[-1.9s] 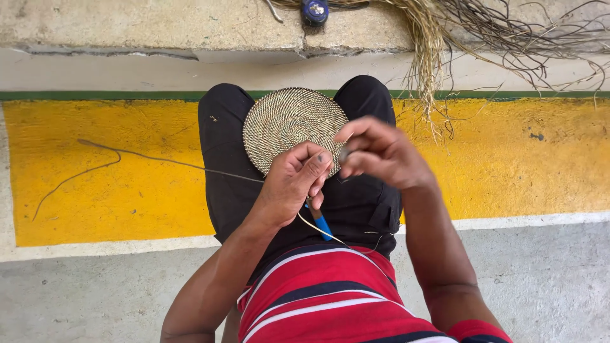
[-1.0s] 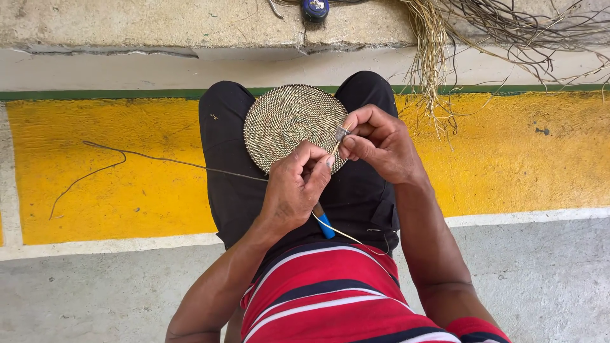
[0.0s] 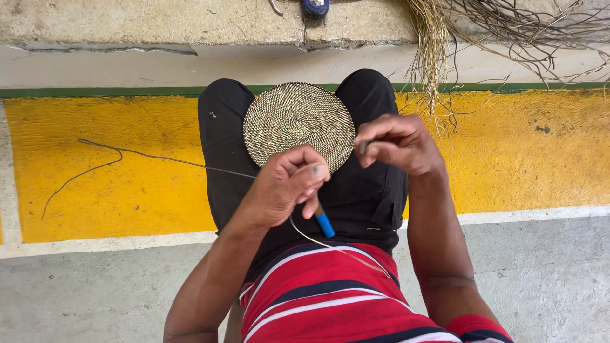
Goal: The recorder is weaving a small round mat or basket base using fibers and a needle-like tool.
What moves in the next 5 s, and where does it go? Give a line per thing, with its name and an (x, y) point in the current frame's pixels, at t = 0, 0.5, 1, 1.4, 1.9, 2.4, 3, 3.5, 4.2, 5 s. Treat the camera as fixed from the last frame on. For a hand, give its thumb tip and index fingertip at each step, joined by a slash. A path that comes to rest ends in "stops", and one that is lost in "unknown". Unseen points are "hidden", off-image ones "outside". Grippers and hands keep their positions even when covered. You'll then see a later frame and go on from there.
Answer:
round woven mat: (298, 131) (298, 131) (298, 131) (298, 131) (298, 131) (289, 133) (292, 131) (306, 149) (289, 136) (285, 141)
blue-handled awl: (322, 218) (322, 218) (322, 218) (322, 218) (322, 218) (323, 211) (346, 226) (350, 222) (338, 215) (338, 215)
small metal blade: (363, 147) (319, 136) (335, 12) hidden hidden hidden hidden hidden hidden hidden
pale fiber strand: (303, 234) (319, 212) (285, 194) (295, 194) (330, 177) (358, 163) (377, 176) (391, 207) (402, 204) (354, 243)
left hand: (318, 166)/(320, 177) (312, 147)/(306, 143) (282, 126)/(284, 133) (292, 131)/(287, 127) (285, 157)/(279, 140) (291, 175)/(289, 167) (302, 157)/(291, 151) (308, 152)/(295, 148) (296, 147)/(289, 141) (287, 186)/(272, 173)
right hand: (371, 148)/(363, 135) (325, 139)/(322, 134) (339, 15)/(343, 14) (316, 111)/(318, 124) (409, 128)/(409, 122) (321, 186)/(324, 184) (340, 229)/(339, 221) (344, 220)/(347, 218) (309, 159)/(314, 155) (311, 191)/(306, 184)

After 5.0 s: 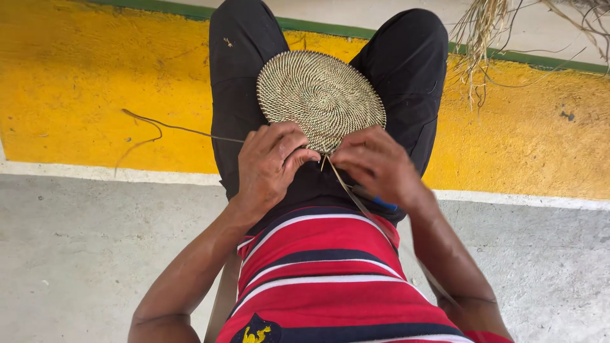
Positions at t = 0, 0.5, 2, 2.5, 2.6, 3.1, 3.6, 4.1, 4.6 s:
round woven mat: (321, 102) (318, 104) (318, 104) (324, 101) (324, 100) (322, 90) (317, 91) (316, 91) (321, 87)
pale fiber strand: (381, 229) (384, 243) hidden (352, 53) (354, 47) (416, 109) (410, 95) (453, 125) (409, 77)
left hand: (318, 156)/(305, 140) (314, 167)/(311, 158) (321, 166)/(320, 149) (328, 159)/(331, 145) (327, 159)/(331, 144) (333, 158)/(331, 136) (341, 142)/(340, 120) (335, 135)/(340, 114) (335, 131)/(337, 112)

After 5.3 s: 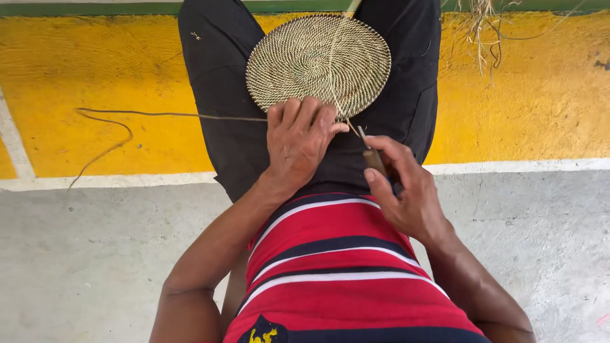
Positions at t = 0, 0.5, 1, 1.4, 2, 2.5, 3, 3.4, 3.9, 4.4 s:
blue-handled awl: (376, 166) (366, 163) (361, 167) (360, 165) (360, 164) (360, 164) (361, 158) (367, 159) (364, 159) (361, 159)
pale fiber strand: (335, 48) (346, 49) (375, 51) (375, 50) (364, 37) (373, 41) (333, 50) (356, 37) (335, 51) (334, 53)
left hand: (349, 128)/(336, 112) (341, 135)/(331, 121) (338, 142)/(332, 129) (339, 141)/(333, 130) (339, 138)/(330, 124) (336, 135)/(332, 121) (339, 131)/(331, 118) (340, 132)/(334, 120) (339, 134)/(332, 119) (340, 129)/(333, 115)
right hand: (368, 173)/(372, 141) (359, 164)/(357, 143) (357, 165)/(353, 151) (356, 161)/(351, 146) (355, 163)/(348, 139) (362, 153)/(345, 137) (353, 158)/(350, 135) (367, 148)/(350, 132) (353, 159)/(348, 133) (352, 160)/(347, 133)

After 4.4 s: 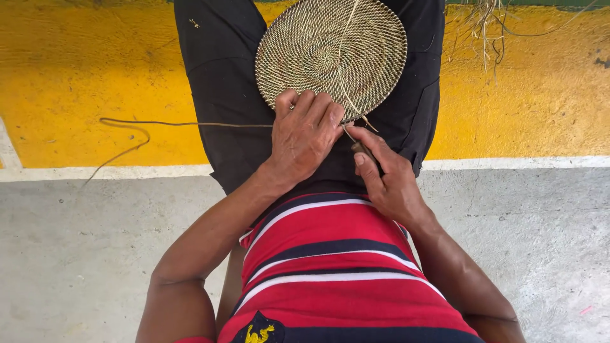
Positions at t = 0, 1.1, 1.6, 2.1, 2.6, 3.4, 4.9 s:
round woven mat: (331, 58) (334, 58) (331, 54) (330, 62) (334, 58) (334, 58) (332, 92)
blue-handled awl: (366, 157) (366, 157) (361, 156) (362, 159) (364, 157) (371, 155) (381, 188)
pale fiber strand: (341, 46) (347, 46) (332, 41) (365, 29) (344, 46) hidden outside
left hand: (345, 125)/(339, 111) (343, 131)/(335, 114) (338, 130)/(333, 118) (338, 126)/(334, 115) (338, 131)/(333, 111) (341, 121)/(343, 106) (366, 61)/(349, 60)
right hand: (357, 157)/(352, 129) (357, 156)/(354, 133) (350, 156)/(348, 135) (361, 151)/(346, 136) (351, 157)/(350, 133) (368, 155)/(358, 135) (371, 32)/(367, 50)

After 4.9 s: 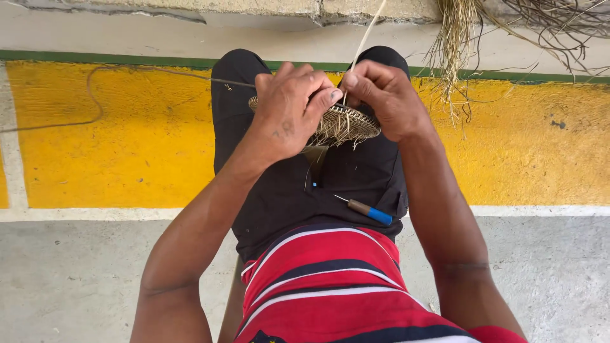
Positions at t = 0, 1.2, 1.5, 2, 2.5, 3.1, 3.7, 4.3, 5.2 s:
round woven mat: (319, 119) (313, 117) (312, 118) (309, 128) (310, 130) (314, 128) (317, 130) (316, 132) (310, 138)
pale fiber strand: (363, 40) (384, 66) (453, 84) (450, 106) (448, 126) (467, 131) (450, 138) (441, 146) (424, 155)
left hand: (341, 96)/(330, 98) (344, 130)/(342, 109) (344, 132)/(343, 109) (336, 148)/(341, 123) (335, 160)/(341, 135) (341, 156)/(343, 134) (338, 162)/(341, 140) (337, 167)/(341, 146) (329, 171)/(326, 157)
right hand: (345, 81)/(343, 95) (369, 122)/(382, 117) (359, 122)/(371, 120) (340, 142)/(349, 136) (339, 153)/(347, 147) (351, 154)/(360, 148) (343, 160)/(351, 154) (340, 164)/(347, 158) (334, 172)/(340, 167)

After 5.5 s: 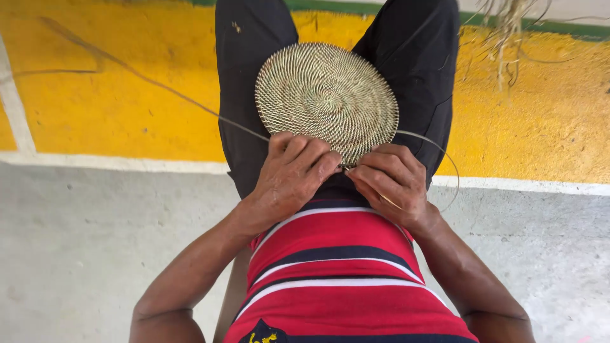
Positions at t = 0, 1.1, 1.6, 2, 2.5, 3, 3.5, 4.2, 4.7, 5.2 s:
round woven mat: (327, 105) (348, 75) (342, 77) (333, 77) (331, 79) (329, 74) (331, 82) (324, 81) stops
blue-handled awl: (393, 188) (401, 185) (379, 176) (372, 174) (374, 176) (371, 171) (374, 184) (368, 182) stops
pale fiber strand: (452, 164) (466, 114) (480, 137) (466, 127) (463, 122) (445, 95) (433, 128) (465, 114) (464, 113) (447, 113)
left hand: (331, 171)/(337, 158) (359, 141)/(347, 122) (356, 149)/(346, 130) (350, 152)/(347, 139) (344, 162)/(346, 154) (345, 154)/(346, 147) (347, 140)/(342, 119) (337, 137)/(338, 120) (335, 141)/(337, 123) (334, 143)/(335, 129)
right hand: (348, 176)/(355, 170) (396, 200)/(401, 197) (380, 181)/(388, 176) (374, 178)/(380, 175) (372, 182)/(380, 177) (378, 176)/(382, 172) (373, 195)/(377, 187) (347, 148)/(358, 144) (346, 151)/(355, 146) (342, 149)/(354, 142)

